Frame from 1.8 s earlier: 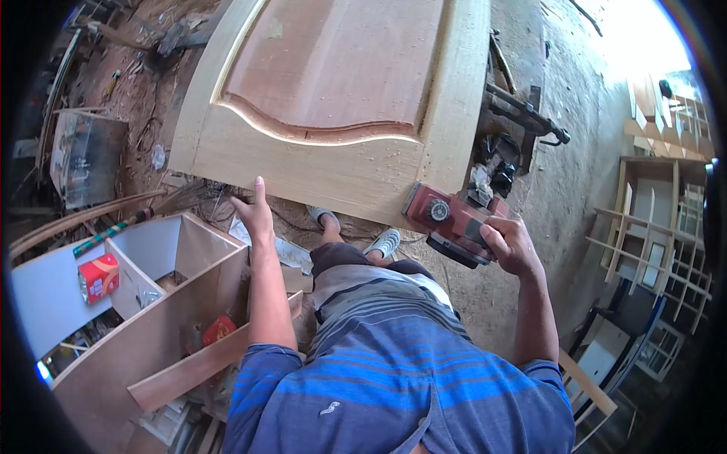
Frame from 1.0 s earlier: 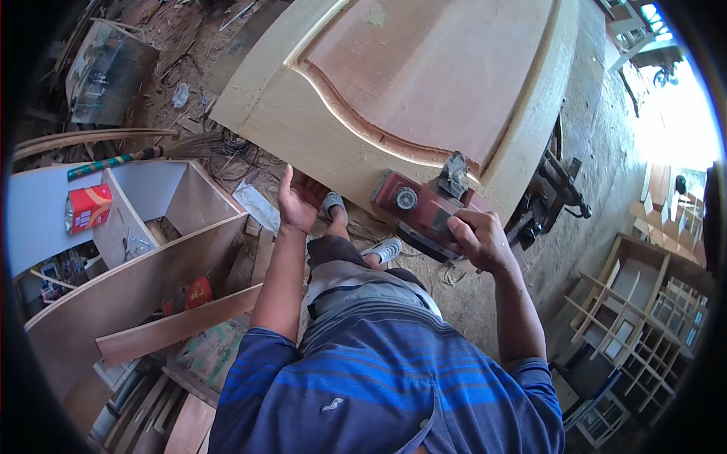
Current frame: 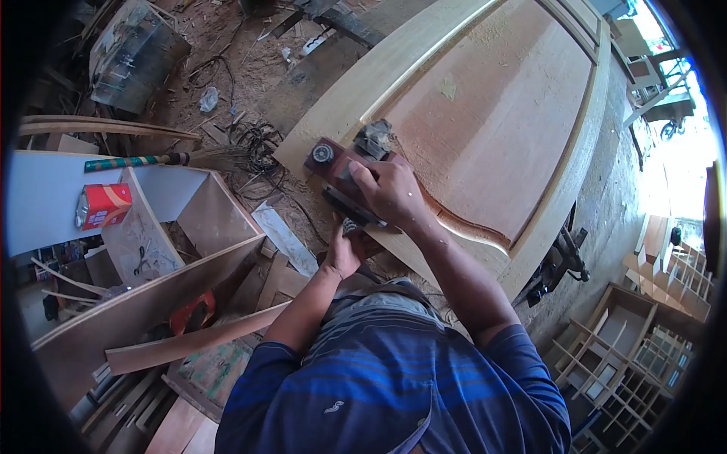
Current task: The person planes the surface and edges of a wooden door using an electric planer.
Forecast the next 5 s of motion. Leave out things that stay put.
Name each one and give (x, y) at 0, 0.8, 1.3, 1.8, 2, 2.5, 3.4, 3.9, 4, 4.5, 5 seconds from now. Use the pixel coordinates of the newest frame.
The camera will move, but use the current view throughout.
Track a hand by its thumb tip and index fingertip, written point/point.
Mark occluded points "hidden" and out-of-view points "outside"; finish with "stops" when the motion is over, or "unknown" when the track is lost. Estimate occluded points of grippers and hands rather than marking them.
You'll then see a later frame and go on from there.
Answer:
red electric planer: (346, 178) (424, 186) (548, 313) (537, 305) (528, 294) (504, 274) (389, 187) (346, 136) (343, 131) (396, 134) (488, 260)
black power cord of the planer: hidden hidden (531, 350) (538, 349) (531, 348) (515, 339) hidden hidden hidden (444, 236) (488, 337)
left hand: (330, 211)/(377, 217) (363, 215)/(324, 191) (494, 297)/(497, 261) (420, 250)/(373, 238) (422, 250)/(382, 240) (414, 254)/(389, 245) (375, 236)/(376, 227) (376, 236)/(376, 229) (379, 237)/(379, 231) (377, 236)/(374, 243) (375, 245)/(362, 250)
right hand: (352, 167)/(362, 176) (478, 201)/(450, 204) (564, 326)/(551, 331) (553, 308)/(547, 315) (549, 297)/(543, 305) (526, 273)/(527, 281) (408, 175)/(415, 189) (357, 108)/(367, 129) (351, 101)/(362, 122) (433, 131)/(428, 151) (498, 274)/(497, 264)

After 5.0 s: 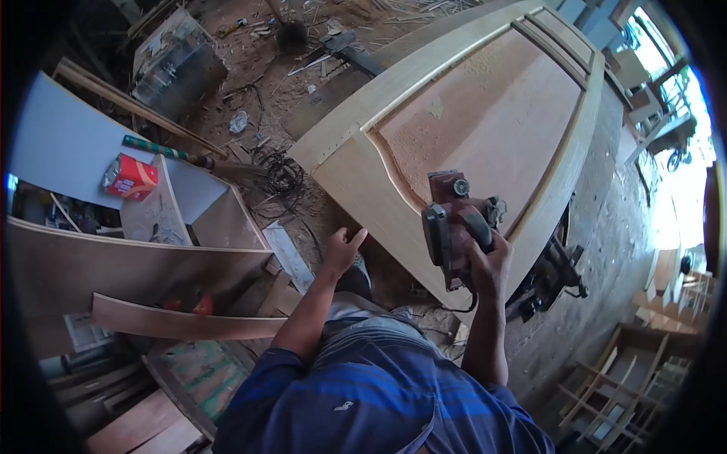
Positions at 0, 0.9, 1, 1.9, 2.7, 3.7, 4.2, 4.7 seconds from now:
red electric planer: (457, 227) (307, 148) (309, 140) (373, 85) (411, 63) (461, 37) (449, 21) (407, 102)
black power cord of the planer: (463, 310) hidden hidden (328, 139) (354, 134) (397, 122) (385, 83) (343, 111)
left hand: (364, 233)/(352, 241) (294, 133)/(297, 133) (298, 133)/(302, 132) (314, 133)/(318, 126) (316, 135)/(317, 126) (351, 133)/(361, 112) (349, 139)/(360, 117) (327, 140)/(358, 132)
right hand: (467, 238)/(468, 235) (290, 160)/(306, 167) (294, 149)/(308, 157) (381, 74)/(387, 84) (418, 43)/(422, 59) (466, 17)/(472, 30) (454, 21)/(459, 30) (398, 104)/(404, 121)

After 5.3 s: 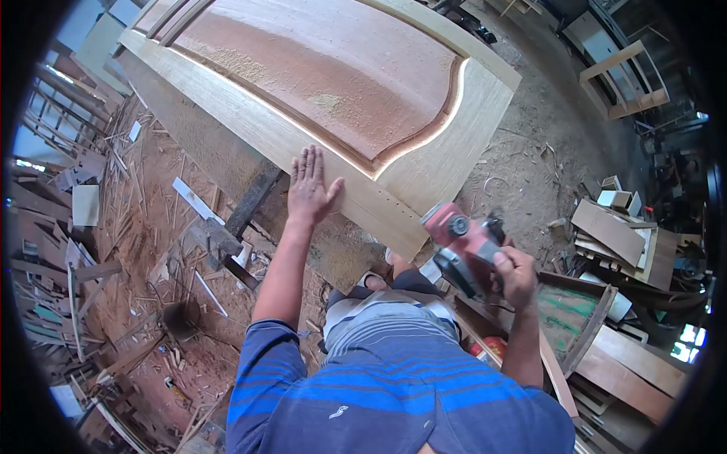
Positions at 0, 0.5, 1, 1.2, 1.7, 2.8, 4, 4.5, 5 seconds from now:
red electric planer: (466, 252) (430, 242) (375, 202) (360, 187) (303, 145) (213, 89) (162, 48) (345, 98) (548, 145)
left hand: (342, 178)/(317, 147) (308, 177)/(285, 154) (267, 204)/(248, 191) (262, 196)/(242, 185) (260, 168)/(232, 155) (282, 181)/(252, 147) (276, 177)/(252, 147) (275, 173)/(246, 148) (440, 214)/(413, 181)
right hand: (498, 254)/(491, 263) (445, 250)/(448, 250) (389, 196)/(398, 203) (368, 176)/(380, 184) (304, 130)/(319, 139) (198, 66)/(213, 78) (162, 53)/(174, 48) (367, 114)/(381, 111) (566, 162)/(565, 164)

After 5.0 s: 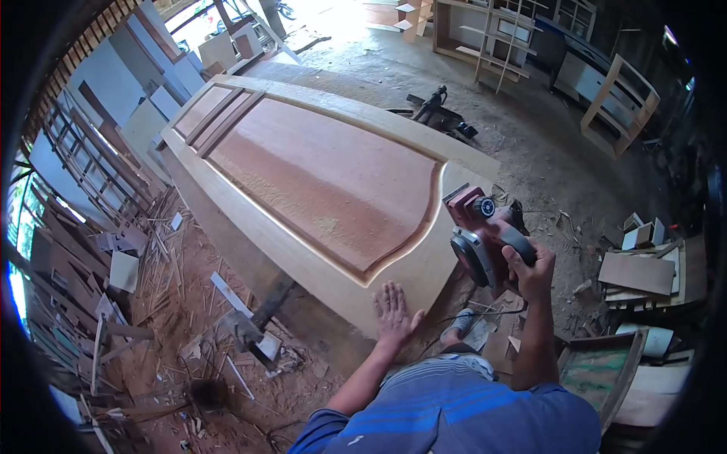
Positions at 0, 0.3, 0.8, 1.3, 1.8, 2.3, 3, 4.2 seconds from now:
red electric planer: (486, 238) (539, 188) (561, 119) (555, 102) (550, 79) (543, 57) (479, 35) (445, 15)
black power cord of the planer: (500, 313) (554, 258) (553, 225) (552, 201) (550, 155) (542, 130) (504, 82) (463, 89)
left hand: (424, 311)/(397, 286) (470, 278)/(445, 251) (549, 244)/(545, 244) (510, 226)/(505, 229) (524, 190)/(521, 194) (524, 157)/(522, 161) (497, 92)/(498, 94) (469, 112)/(470, 118)
right hand: (504, 249)/(509, 250) (555, 195)/(555, 201) (578, 121)/(577, 128) (567, 101)/(568, 103) (559, 78)/(557, 78) (551, 56)/(549, 56) (486, 30)/(486, 33) (450, 13)/(448, 16)

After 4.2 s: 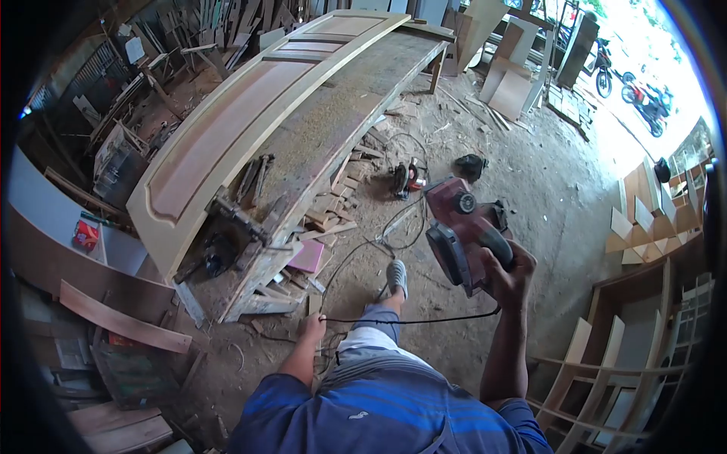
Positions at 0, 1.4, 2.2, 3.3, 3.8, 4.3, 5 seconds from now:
red electric planer: (463, 233) (404, 45) (355, 35) (323, 42) (310, 42) (300, 44) (280, 47)
black power cord of the planer: (409, 321) (379, 72) (356, 76) (329, 71) (337, 58) (341, 54) (326, 50)
left hand: (324, 314)/(321, 317) (341, 61)/(330, 58) (296, 83)/(279, 90) (290, 78)/(269, 88) (318, 68)/(301, 63) (317, 64)/(303, 63) (314, 63)/(303, 65)
right hand: (483, 252)/(486, 249) (410, 41)/(414, 43) (357, 28)/(363, 33) (323, 36)/(329, 41) (304, 34)/(309, 42) (291, 35)/(298, 42) (269, 36)/(272, 43)

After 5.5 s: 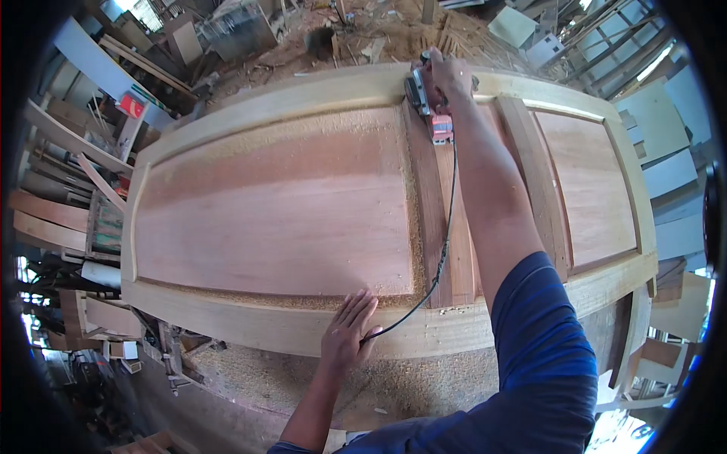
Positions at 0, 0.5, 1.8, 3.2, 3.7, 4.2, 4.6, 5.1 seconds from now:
red electric planer: (434, 96) (519, 248) (478, 270) (451, 260) (436, 218) (431, 196) (430, 172) (426, 136)
black power cord of the planer: (437, 278) (431, 378) (388, 347) (390, 386) (408, 382) (414, 361) (420, 349) (424, 314)
left hand: (378, 324)/(375, 299) (368, 323)/(371, 302) (369, 321)/(370, 300) (348, 331)/(341, 289) (351, 330)/(342, 289) (350, 329)/(341, 288) (355, 332)/(342, 288) (359, 330)/(346, 289)
right hand: (430, 52)/(440, 66) (549, 242)/(545, 262) (492, 294)/(504, 291) (451, 266)/(468, 256) (435, 186)/(446, 204) (431, 147)/(431, 152) (424, 122)/(429, 131) (416, 83)/(419, 87)

